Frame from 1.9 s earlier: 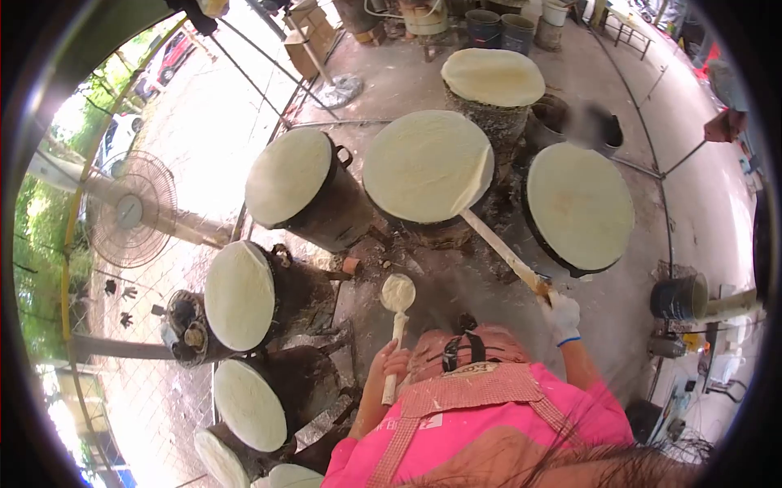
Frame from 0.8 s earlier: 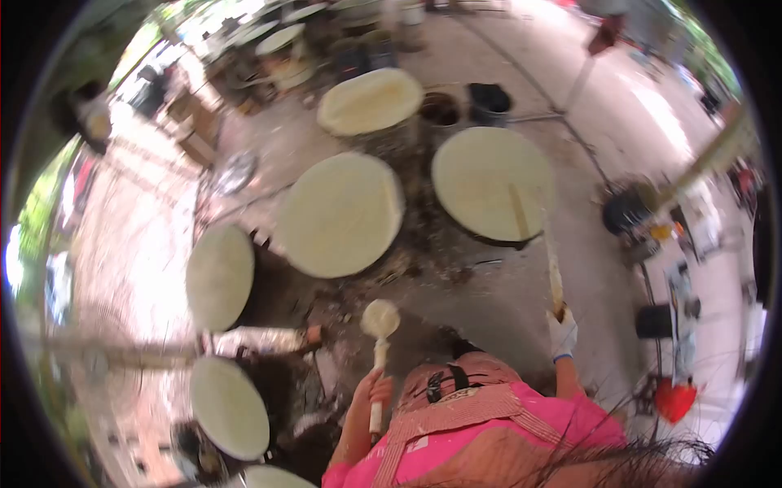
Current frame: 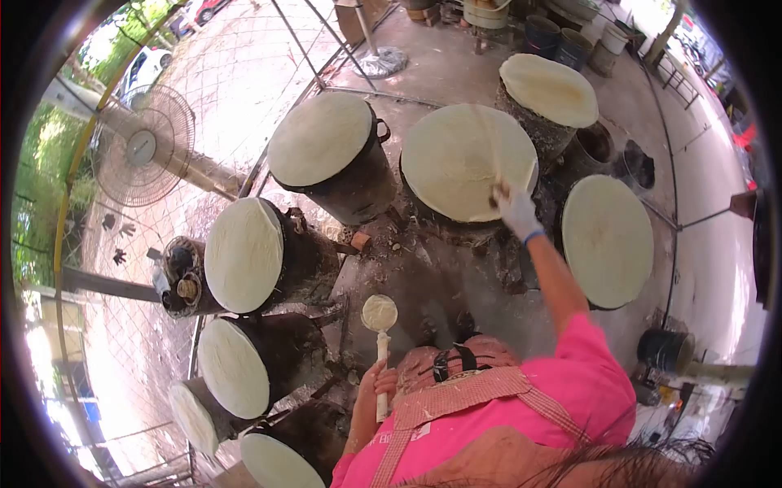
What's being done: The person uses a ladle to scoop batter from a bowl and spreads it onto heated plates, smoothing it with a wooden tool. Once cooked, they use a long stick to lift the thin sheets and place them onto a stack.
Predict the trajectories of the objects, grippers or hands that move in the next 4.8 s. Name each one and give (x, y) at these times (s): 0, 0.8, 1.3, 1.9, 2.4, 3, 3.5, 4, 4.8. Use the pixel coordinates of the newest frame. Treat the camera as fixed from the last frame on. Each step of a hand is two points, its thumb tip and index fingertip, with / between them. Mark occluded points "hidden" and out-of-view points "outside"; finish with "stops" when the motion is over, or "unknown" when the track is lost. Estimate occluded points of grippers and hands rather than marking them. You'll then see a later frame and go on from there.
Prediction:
long-handled ladle: (382, 340) (359, 300) (358, 289) (385, 273) (410, 252) (449, 228) (464, 311) (512, 342) (479, 340)
long flat wooden stick: (496, 165) (376, 202) (389, 165) outside (616, 100) (612, 127) (598, 354) (580, 358) (608, 273)
thin round pale sheet: (469, 162) (469, 162) (462, 157) (510, 63) (550, 84) (558, 92) stops
left hand: (382, 361)/(378, 374) (355, 326)/(350, 337) (352, 306)/(343, 317) (379, 295)/(367, 309) (413, 253)/(412, 264) (443, 248)/(445, 261) (443, 322)/(429, 329) (492, 358)/(481, 369) (463, 359)/(466, 366)
right hand: (492, 192)/(491, 192) (441, 222)/(447, 204) (452, 169)/(453, 165) (529, 18)/(534, 22) (593, 111)/(593, 117) (618, 170)/(615, 175) (579, 400)/(582, 405) (577, 412)/(584, 411) (589, 318)/(590, 317)

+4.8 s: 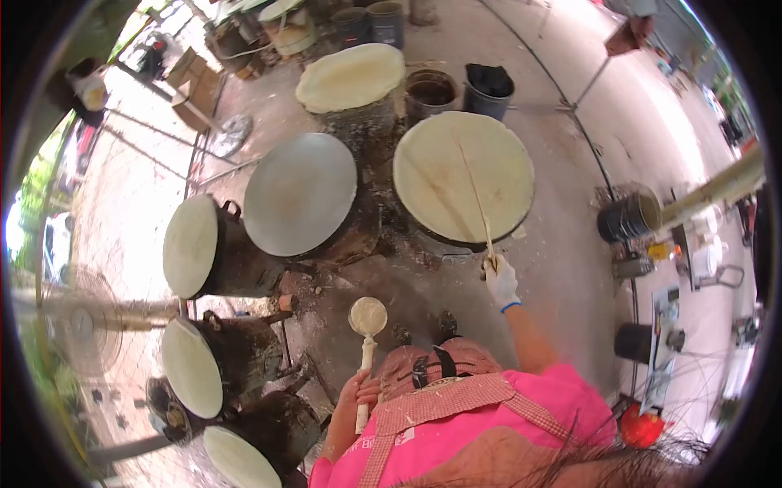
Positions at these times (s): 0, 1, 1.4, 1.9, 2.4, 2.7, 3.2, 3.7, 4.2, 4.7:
long-handled ladle: (368, 345) (314, 313) (317, 304) (300, 280) (279, 262) (280, 280) (296, 328) (362, 458) outside outside
long flat wooden stick: (478, 205) (455, 94) (654, 175) outside outside (407, 28) (342, 166) (283, 370) outside outside
thin round pale sheet: (463, 176) (461, 169) (551, 189) (539, 154) (329, 37) (340, 76) (349, 79) stops
left hand: (365, 369)/(367, 374) (327, 305)/(318, 315) (322, 298)/(315, 307) (288, 297)/(287, 304) (280, 294)/(285, 290) (288, 266)/(292, 263) (310, 354)/(313, 348) (384, 454)/(378, 451) (480, 480)/(480, 478) outside
right hand: (485, 259)/(488, 256) (458, 171)/(468, 175) (574, 213)/(575, 224) (527, 49)/(543, 55) outside (387, 59)/(388, 62) (378, 76)/(390, 75) (296, 322)/(298, 319) outside/(403, 487) outside/(433, 486)

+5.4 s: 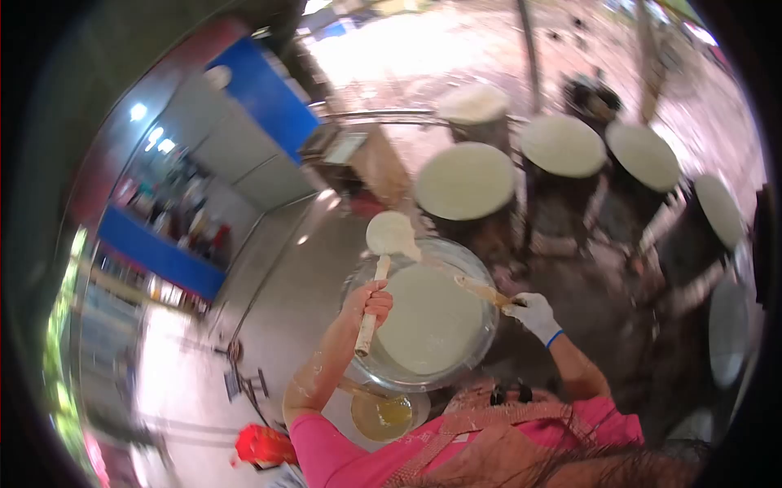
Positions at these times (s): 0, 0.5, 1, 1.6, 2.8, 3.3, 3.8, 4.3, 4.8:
long-handled ladle: (381, 268) (640, 325) hidden hidden (690, 398) (684, 384) (665, 367) (655, 359) (650, 358)
long flat wooden stick: (470, 285) (633, 386) hidden hidden (674, 475) hidden hidden (695, 444) (687, 447)
left hand: (382, 281)/(380, 285) (634, 321)/(628, 327) unknown
right hand: (508, 308)/(512, 303) (611, 446)/(612, 445) outside outside outside unknown

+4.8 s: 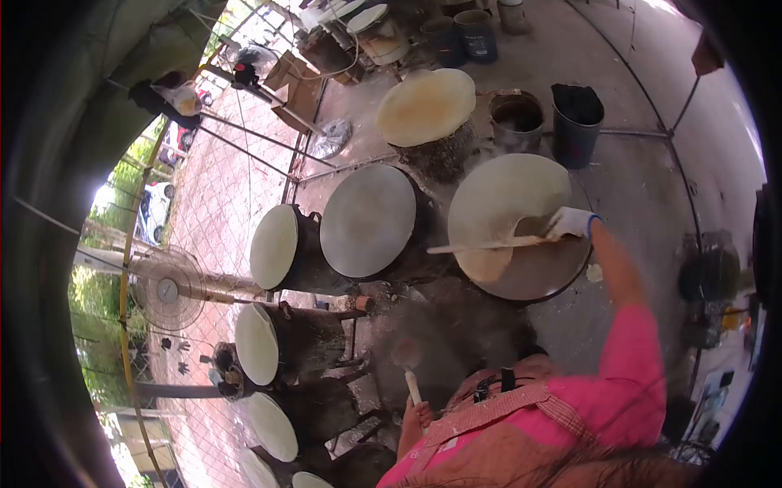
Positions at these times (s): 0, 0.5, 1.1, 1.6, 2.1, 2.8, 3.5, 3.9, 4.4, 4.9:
long-handled ladle: (411, 378) (389, 373) (361, 384) (389, 376) (420, 367) (414, 368) (409, 350) (452, 279) (431, 327) (385, 439)
long flat wooden stick: (491, 244) (505, 312) (519, 317) (563, 294) (551, 290) (538, 267) (549, 253) (594, 273) (481, 292) (377, 358)
left hand: (425, 402)/(420, 397) (392, 397)/(387, 401) (364, 424)/(369, 399) (388, 407)/(381, 417) (415, 391)/(406, 401) (409, 393)/(404, 401) (405, 367)/(397, 376) (460, 298)/(455, 301) (428, 346)/(434, 340) (397, 439)/(396, 434)
right hand: (561, 239)/(559, 238) (521, 358)/(523, 356) (526, 350)/(532, 347) (560, 329)/(564, 325) (558, 328)/(562, 325) (562, 291)/(568, 285) (580, 288)/(585, 286) (590, 322)/(594, 320) (520, 358)/(526, 350) (419, 351)/(420, 346)

